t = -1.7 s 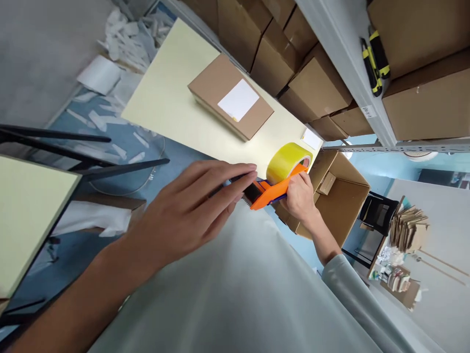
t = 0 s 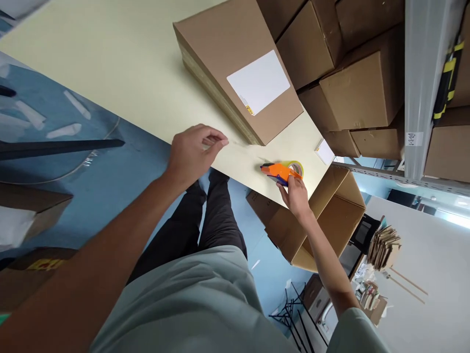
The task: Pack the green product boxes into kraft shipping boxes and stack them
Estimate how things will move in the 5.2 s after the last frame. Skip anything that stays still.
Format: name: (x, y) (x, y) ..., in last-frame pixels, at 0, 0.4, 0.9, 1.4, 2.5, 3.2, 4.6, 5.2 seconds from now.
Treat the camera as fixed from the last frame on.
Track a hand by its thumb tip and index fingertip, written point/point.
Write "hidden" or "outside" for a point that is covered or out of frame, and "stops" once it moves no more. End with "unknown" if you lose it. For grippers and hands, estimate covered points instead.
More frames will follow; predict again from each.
small kraft shipping box: (239, 71) (239, 71) (237, 67) (233, 57) (242, 77) (239, 75) (229, 79) (234, 84)
orange tape dispenser with yellow tape: (283, 173) (282, 166) (278, 175) (229, 158) (261, 141) (243, 152) (256, 165) (293, 160)
left hand: (224, 141)/(224, 141) (237, 121)/(237, 120) (272, 117)/(240, 104) (250, 80)/(216, 30) (248, 80)/(243, 20) (285, 125)/(289, 100) (281, 138)/(277, 126) (274, 149)/(277, 138)
right hand: (277, 184)/(283, 182) (275, 174)/(280, 172) (273, 179)/(277, 177) (243, 162)/(239, 165) (281, 149)/(273, 141) (253, 151)/(237, 150) (275, 174)/(266, 169) (303, 168)/(302, 165)

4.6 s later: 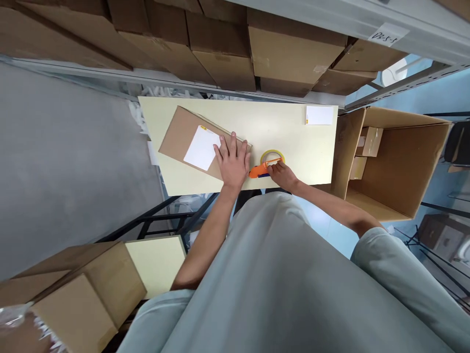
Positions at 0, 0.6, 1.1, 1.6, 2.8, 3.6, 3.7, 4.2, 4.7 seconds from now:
small kraft shipping box: (201, 145) (205, 146) (202, 145) (203, 145) (190, 153) (204, 145) (204, 146) (206, 147) (216, 149)
orange tape dispenser with yellow tape: (267, 165) (294, 139) (267, 136) (279, 120) outside outside stops
left hand: (251, 153)/(247, 141) (254, 162)/(253, 150) (249, 160)/(254, 149) (247, 158)/(255, 147) (217, 109)/(197, 72) (229, 172)/(217, 166) (229, 171)/(217, 165) (231, 172)/(219, 166) (196, 102)/(185, 99)
right hand: (274, 171)/(269, 169) (295, 150)/(296, 145) (265, 148)/(266, 143) (267, 132)/(276, 127) outside (241, 136)/(238, 145) (240, 132)/(236, 142) (232, 133)/(231, 141) (257, 143)/(243, 151)

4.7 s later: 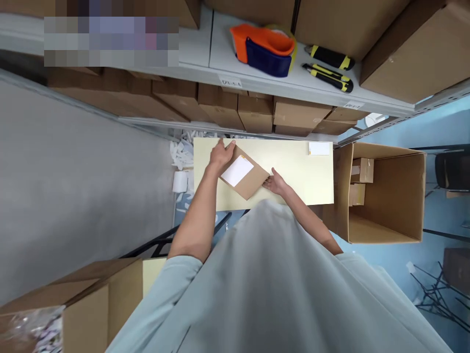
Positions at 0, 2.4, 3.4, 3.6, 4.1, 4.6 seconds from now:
small kraft shipping box: (243, 172) (266, 171) (276, 170) stops
white shipping label: (319, 148) (319, 148) (319, 148) (319, 148) (318, 146) (336, 146)
left hand: (236, 141)/(227, 139) (247, 169)/(248, 167) (306, 160)/(305, 152) (309, 162)/(308, 154) (317, 157)/(317, 151) (323, 160)/(322, 150)
right hand: (273, 167)/(262, 174) (290, 175)/(292, 168) (308, 155)/(305, 151) (308, 155)/(304, 152) (321, 145)/(318, 145) (344, 146)/(336, 150)

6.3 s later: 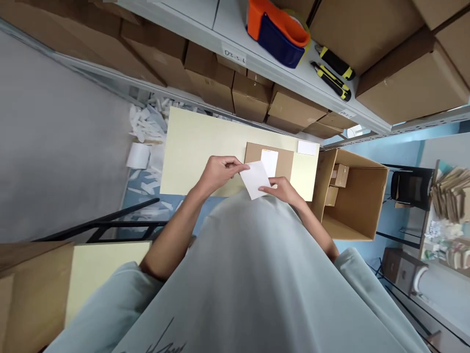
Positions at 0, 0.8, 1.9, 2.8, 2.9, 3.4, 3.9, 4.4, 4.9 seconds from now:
white shipping label: (256, 179) (271, 152) (276, 155) (253, 175) (243, 172) (245, 169) (250, 171) (253, 163) (272, 167)
white label backing paper: hidden hidden hidden (243, 167) (225, 169) (59, 95) hidden hidden hidden
left hand: (250, 165)/(241, 172) (248, 175)/(250, 176) (269, 180)/(263, 179) (233, 179)/(235, 181) (206, 173)/(208, 174) (50, 105)/(53, 104) (134, 97)/(134, 97) (248, 165)/(241, 169) (271, 169)/(261, 171)
right hand: (257, 187)/(259, 189) (266, 164)/(268, 169) (272, 166)/(271, 170) (268, 177)/(266, 179) (261, 174)/(261, 177) (248, 180)/(250, 184) (257, 183)/(258, 188) (245, 189)/(245, 188) (287, 169)/(284, 170)

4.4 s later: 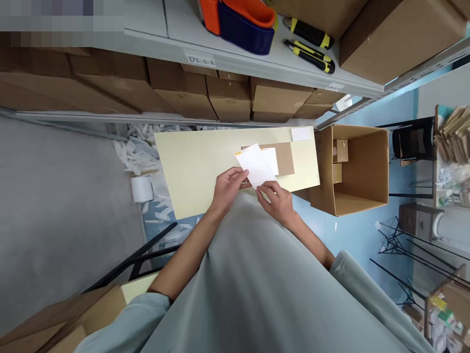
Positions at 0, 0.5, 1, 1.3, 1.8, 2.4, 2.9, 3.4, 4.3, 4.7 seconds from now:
white shipping label: (255, 165) (274, 162) (269, 172) (264, 180) (268, 159) stops
left hand: (251, 170)/(245, 175) (274, 166)/(265, 170) (276, 172)/(272, 172) (270, 178)/(266, 176) (260, 166)/(260, 169) (258, 167)/(259, 169) (262, 160)/(259, 152) (266, 172)/(261, 153) (259, 171)/(249, 155) (253, 185)/(242, 170)
right hand: (255, 192)/(254, 192) (289, 162)/(287, 163) (276, 181)/(279, 187) (274, 187)/(275, 193) (274, 157)/(277, 162) (274, 158)/(273, 161) (272, 157)/(270, 150) (271, 167)/(271, 153) (285, 167)/(288, 156) (289, 172)/(286, 167)

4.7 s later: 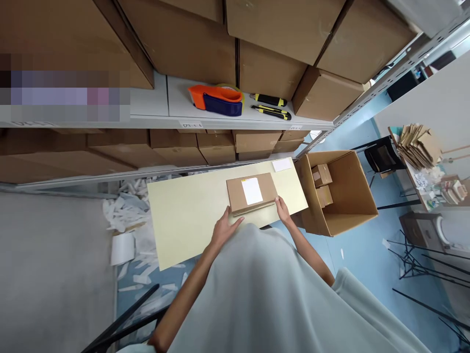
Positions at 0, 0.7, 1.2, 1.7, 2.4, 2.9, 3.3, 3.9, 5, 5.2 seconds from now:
small kraft shipping box: (252, 193) (250, 206) (259, 209) (332, 225) (343, 206) (330, 195) (315, 184) (307, 175) (311, 197) (311, 197)
white shipping label: (252, 190) (259, 194) (265, 196) (343, 217) (354, 199) (339, 189) hidden hidden hidden hidden
left hand: (242, 216)/(231, 204) (230, 206)/(228, 205) (246, 209)/(236, 205) (332, 225)/(321, 215) (342, 198)/(337, 190) (327, 187)/(323, 183) (315, 177)/(313, 172) (309, 173)/(305, 166) (345, 203)/(346, 199) (343, 218)/(341, 213)
right hand: (274, 198)/(273, 194) (273, 205)/(272, 201) (281, 213)/(279, 212) (352, 245)/(345, 234) (357, 222)/(351, 219) (343, 203)/(339, 203) (324, 188)/(321, 190) (311, 184)/(309, 184) (356, 203)/(347, 208) (348, 217)/(341, 220)

